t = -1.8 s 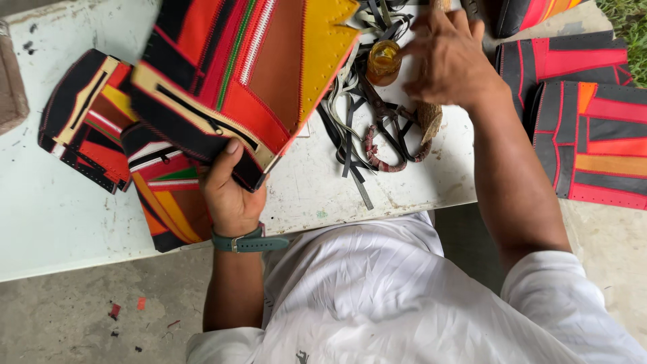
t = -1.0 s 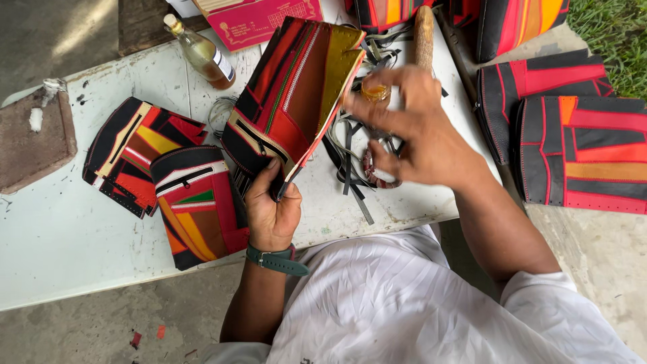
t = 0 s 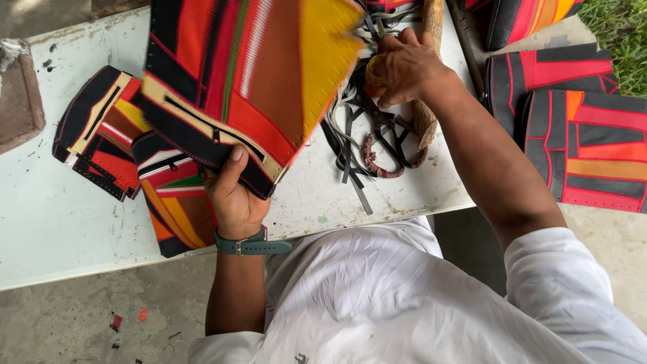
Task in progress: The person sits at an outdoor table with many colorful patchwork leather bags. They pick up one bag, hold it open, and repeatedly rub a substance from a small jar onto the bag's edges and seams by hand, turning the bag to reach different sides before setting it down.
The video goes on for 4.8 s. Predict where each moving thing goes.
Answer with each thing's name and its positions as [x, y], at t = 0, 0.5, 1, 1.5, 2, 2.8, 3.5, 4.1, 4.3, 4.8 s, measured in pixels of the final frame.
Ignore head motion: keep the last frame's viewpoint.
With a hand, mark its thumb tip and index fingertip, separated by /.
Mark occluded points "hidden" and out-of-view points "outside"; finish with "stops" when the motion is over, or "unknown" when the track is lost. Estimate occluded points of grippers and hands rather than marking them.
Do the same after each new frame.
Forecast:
patchwork leather bag with yellow corner and brown panel: [248, 81] [303, 84] [306, 84] [313, 76] [310, 80] [291, 74] [323, 64] [333, 65] [326, 70] [300, 66]
left hand: [244, 155]/[224, 126] [272, 144]/[275, 136] [273, 142]/[280, 133] [282, 137]/[288, 131] [281, 138]/[283, 128] [270, 135]/[266, 124] [297, 120]/[293, 106] [299, 149]/[287, 103] [297, 151]/[291, 136] [273, 137]/[272, 116]
right hand: [384, 110]/[375, 77] [399, 149]/[393, 93] [379, 131]/[365, 86] [368, 151]/[350, 107] [379, 144]/[364, 116] [405, 110]/[397, 79] [360, 167]/[334, 145] [377, 101]/[380, 66] [383, 108]/[390, 59] [378, 90]/[381, 71]

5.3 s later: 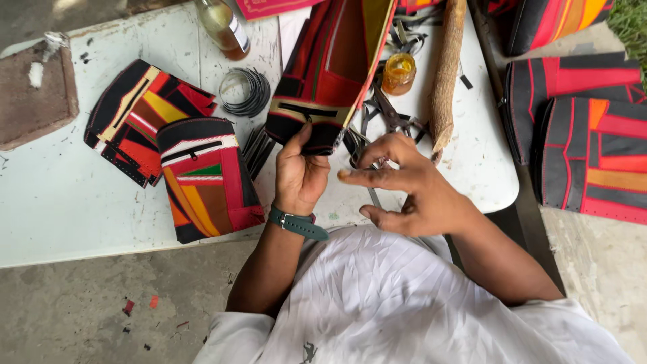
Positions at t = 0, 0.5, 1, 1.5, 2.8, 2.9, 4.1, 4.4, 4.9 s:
patchwork leather bag with yellow corner and brown panel: [332, 66] [336, 78] [347, 86] [343, 82] [524, 44] [527, 50] [451, 66] [411, 65] [342, 41]
left hand: [304, 127]/[308, 119] [301, 141]/[303, 136] [304, 145]/[306, 138] [298, 142]/[301, 134] [305, 196]/[306, 161] [320, 209]/[320, 198] [363, 171]/[390, 147] [376, 164]/[371, 159] [331, 121]/[318, 88]
right hand: [365, 206]/[344, 167] [395, 139]/[369, 100] [407, 135]/[379, 100] [388, 164]/[376, 142] [562, 98]/[588, 49] [568, 100]/[591, 52] [492, 108]/[513, 62] [446, 99]/[468, 52] [430, 85]/[453, 3]

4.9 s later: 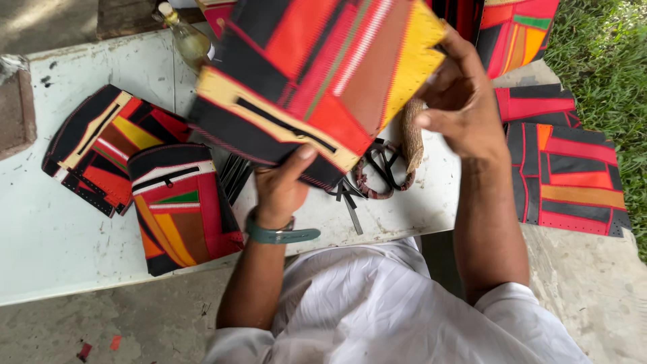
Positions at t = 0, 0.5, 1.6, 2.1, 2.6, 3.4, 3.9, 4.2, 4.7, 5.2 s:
patchwork leather bag with yellow corner and brown panel: [318, 76] [321, 92] [329, 90] [329, 103] [251, 99] [267, 101] [267, 105] [271, 104] [265, 104] [266, 101]
left hand: [310, 149]/[296, 118] [289, 148]/[288, 137] [301, 140]/[302, 132] [294, 152]/[294, 143] [265, 167]/[239, 138] [272, 173]/[248, 143] [271, 174]/[247, 145] [272, 176]/[246, 145] [270, 173]/[245, 143] [275, 166]/[251, 136]
right hand: [400, 116]/[416, 46] [371, 129]/[373, 106] [359, 212]/[337, 164] [389, 145]/[380, 102] [373, 130]/[373, 100] [392, 165]/[391, 102] [400, 150]/[384, 109] [399, 150]/[398, 106] [386, 167]/[365, 133] [364, 192]/[346, 165]

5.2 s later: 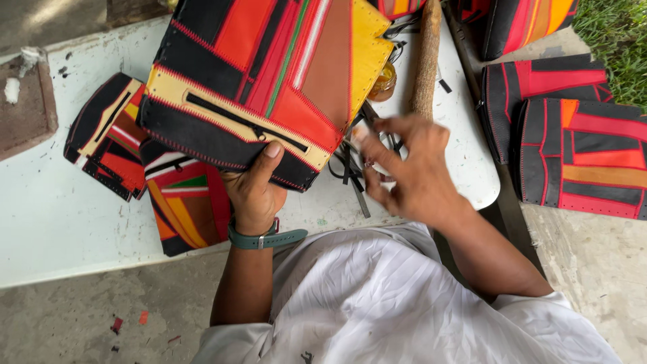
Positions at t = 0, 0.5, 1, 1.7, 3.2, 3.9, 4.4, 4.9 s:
patchwork leather bag with yellow corner and brown panel: [265, 79] [272, 75] [274, 72] [304, 63] [307, 78] [313, 73] [319, 69] [300, 75]
left hand: [277, 147]/[251, 117] [287, 138]/[268, 113] [295, 129]/[275, 109] [277, 121]/[272, 102] [273, 141]/[272, 137] [283, 134]/[286, 127] [294, 127]/[294, 120] [287, 138]/[270, 119]
right hand: [369, 172]/[347, 144] [363, 190]/[333, 159] [371, 185]/[337, 167] [355, 166]/[329, 132] [385, 110]/[398, 58] [369, 145]/[345, 106] [349, 180]/[320, 162] [473, 107]/[555, 56]

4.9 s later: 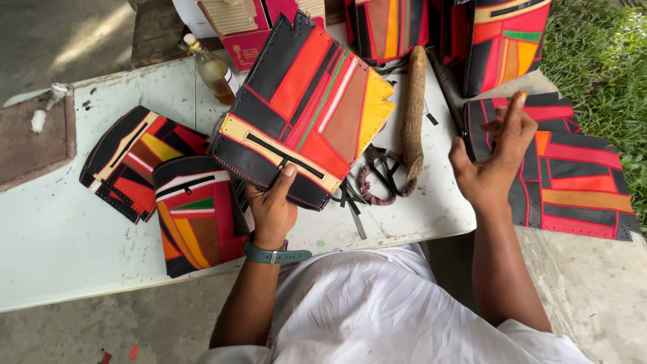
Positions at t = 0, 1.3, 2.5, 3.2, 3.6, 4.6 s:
patchwork leather bag with yellow corner and brown panel: [303, 113] outside outside stops
patchwork leather bag with black, red and tan stripes: [570, 184] [570, 184] [570, 184] [570, 184] [570, 184] [551, 197]
left hand: [290, 167]/[275, 149] outside [312, 88]/[312, 85] [376, 194]/[391, 188] [390, 356]/outside [493, 116]/[486, 109]
right hand: [456, 140]/[520, 98] [519, 157]/[608, 138] [505, 153]/[578, 123] [381, 192]/[362, 152] [535, 97]/[619, 57] [562, 139]/outside

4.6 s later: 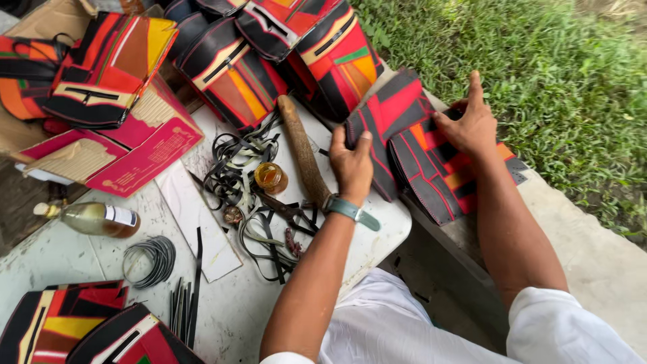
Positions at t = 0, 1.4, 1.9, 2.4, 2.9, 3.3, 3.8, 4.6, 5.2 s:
patchwork leather bag with black and red back, yellow-striped front: [386, 121] [208, 247] [219, 278] [221, 236] [204, 247] [214, 260] [210, 247] [210, 258] [226, 250]
left hand: [368, 130]/[360, 126] [259, 320]/[237, 264] [239, 319]/[223, 285] [303, 359]/[307, 316] [261, 333]/[231, 269] [262, 326]/[247, 292] [272, 292]/[261, 279] [237, 303]/[237, 276] [233, 297]/[239, 285]
right hand: [435, 116]/[482, 68] [279, 202]/[287, 133] [286, 253]/[270, 169] [288, 234]/[288, 147] [264, 242]/[270, 167] [260, 212]/[276, 139] [254, 204]/[272, 136] [292, 194]/[278, 178] [310, 225]/[278, 187]

